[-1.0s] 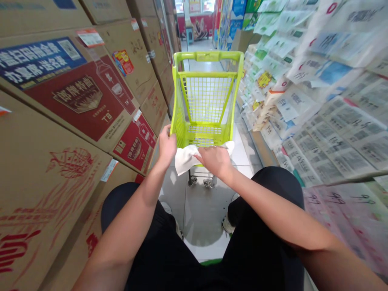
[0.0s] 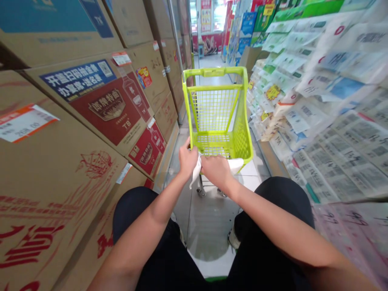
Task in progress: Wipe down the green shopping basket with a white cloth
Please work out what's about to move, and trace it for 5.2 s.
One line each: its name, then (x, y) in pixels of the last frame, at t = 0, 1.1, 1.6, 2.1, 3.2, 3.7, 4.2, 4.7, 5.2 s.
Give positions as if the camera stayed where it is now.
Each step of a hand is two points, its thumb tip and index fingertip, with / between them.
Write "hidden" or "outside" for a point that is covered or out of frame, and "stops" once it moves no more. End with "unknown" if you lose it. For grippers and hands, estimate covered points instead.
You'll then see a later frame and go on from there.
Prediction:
lime green shopping cart: (218, 121) (223, 121) (219, 123) (225, 122) (208, 122) (197, 124) (197, 125) (202, 126) (210, 126)
white cloth: (213, 167) (204, 163) (202, 166) (205, 168) (253, 148) (248, 138) (240, 145) (248, 141) (244, 145)
left hand: (195, 148)/(198, 138) (190, 143)/(193, 134) (180, 142)/(184, 133) (192, 145)/(196, 136) (187, 144)/(186, 130) unknown
right hand: (202, 163)/(205, 163) (203, 163)/(206, 163) (208, 171)/(208, 172) (198, 165)/(203, 165) (231, 161)/(235, 148) (254, 139)/(254, 150) (230, 144)/(223, 140) (245, 139)/(242, 138) (234, 137)/(235, 129)

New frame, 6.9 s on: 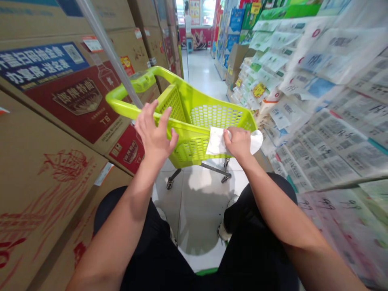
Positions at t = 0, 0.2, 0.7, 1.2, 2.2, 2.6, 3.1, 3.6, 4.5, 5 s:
lime green shopping cart: (191, 120) (192, 120) (189, 120) (197, 121) (189, 120) (186, 122) (188, 122) (186, 121) (185, 122) (181, 123)
white cloth: (232, 141) (231, 142) (233, 142) (226, 145) (220, 145) (213, 145) (231, 143) (214, 144) (211, 147) (227, 148)
left hand: (175, 133)/(168, 113) (180, 136)/(181, 121) (178, 136)/(179, 122) (191, 142)/(188, 127) (185, 134)/(179, 126) (173, 129)/(171, 129) (180, 127)/(179, 129) (177, 127)/(171, 132) (173, 128)/(167, 136) (168, 126)/(164, 136)
right hand: (224, 132)/(226, 133) (204, 133)/(207, 131) (223, 132)/(228, 134) (204, 133)/(211, 137) (204, 128)/(207, 137) (195, 134)/(203, 138) (219, 129)/(222, 136) (197, 131)/(205, 137) (193, 135)/(199, 141) (212, 137)/(215, 143)

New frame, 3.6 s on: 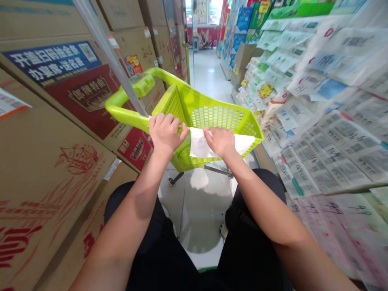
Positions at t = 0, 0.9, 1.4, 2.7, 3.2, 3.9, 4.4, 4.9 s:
white cloth: (219, 143) (217, 146) (233, 147) (217, 142) (235, 141) (225, 140) (222, 139) (233, 140)
left hand: (184, 125)/(178, 130) (180, 126)/(174, 134) (175, 124)/(171, 134) (197, 132)/(193, 134) (189, 126)/(189, 123) (192, 129)/(192, 125) (204, 129)/(197, 120) (200, 131)/(199, 129)
right hand: (203, 130)/(210, 136) (200, 133)/(205, 140) (218, 136)/(220, 142) (200, 130)/(202, 136) (226, 131)/(227, 135) (218, 129)/(217, 134) (210, 129)/(211, 129) (229, 128)/(231, 134)

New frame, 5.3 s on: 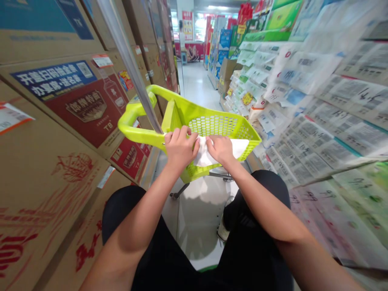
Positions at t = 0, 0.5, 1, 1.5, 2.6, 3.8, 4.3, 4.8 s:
lime green shopping cart: (195, 129) (204, 129) (205, 127) (204, 121) (222, 121) (217, 121) stops
white cloth: (219, 150) (228, 148) (229, 150) (226, 148) (243, 141) (233, 141) (235, 140) (242, 144)
left hand: (198, 140)/(197, 138) (211, 139)/(209, 138) (207, 137)/(203, 139) (201, 129)/(199, 134) (227, 129)/(227, 126) (220, 127)/(220, 120) (219, 124)/(219, 121) (217, 126)/(217, 124)
right hand: (208, 138)/(210, 144) (227, 133)/(232, 141) (227, 136)/(231, 144) (223, 135)/(227, 145) (242, 129)/(244, 139) (224, 131)/(227, 133) (223, 133)/(225, 132) (234, 138)/(235, 138)

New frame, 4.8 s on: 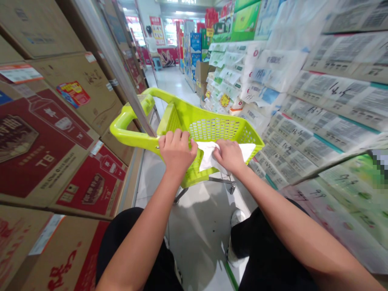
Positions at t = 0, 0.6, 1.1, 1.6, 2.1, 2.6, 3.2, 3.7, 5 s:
white cloth: (224, 154) (218, 154) (233, 150) (217, 153) (221, 154) (219, 158) (221, 157) (227, 155) (219, 158)
left hand: (191, 141)/(191, 138) (204, 143)/(200, 136) (201, 140)/(198, 134) (199, 141)/(195, 136) (199, 141)/(195, 139) (198, 142)/(195, 141) (200, 142)/(196, 139) (192, 140)/(191, 137) (197, 143)/(194, 140)
right hand: (215, 149)/(216, 149) (201, 144)/(203, 146) (219, 145)/(221, 147) (208, 144)/(208, 145) (209, 145)/(208, 136) (209, 146)/(216, 148) (207, 144)/(209, 147) (223, 142)/(226, 147) (203, 150)/(210, 151)

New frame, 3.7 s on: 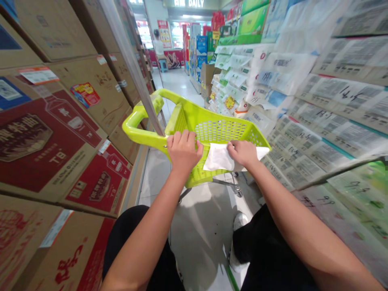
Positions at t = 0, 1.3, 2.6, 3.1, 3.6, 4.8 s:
white cloth: (232, 157) (224, 160) (222, 159) (225, 159) (227, 158) (235, 156)
left hand: (197, 142)/(197, 139) (203, 144)/(200, 141) (197, 143)/(195, 143) (205, 143)/(199, 140) (195, 142)/(193, 142) (201, 140)/(198, 131)
right hand: (228, 144)/(231, 149) (208, 151)/(215, 153) (211, 150)/(218, 152) (211, 149)/(218, 152) (220, 150)/(224, 151) (225, 149)/(231, 150)

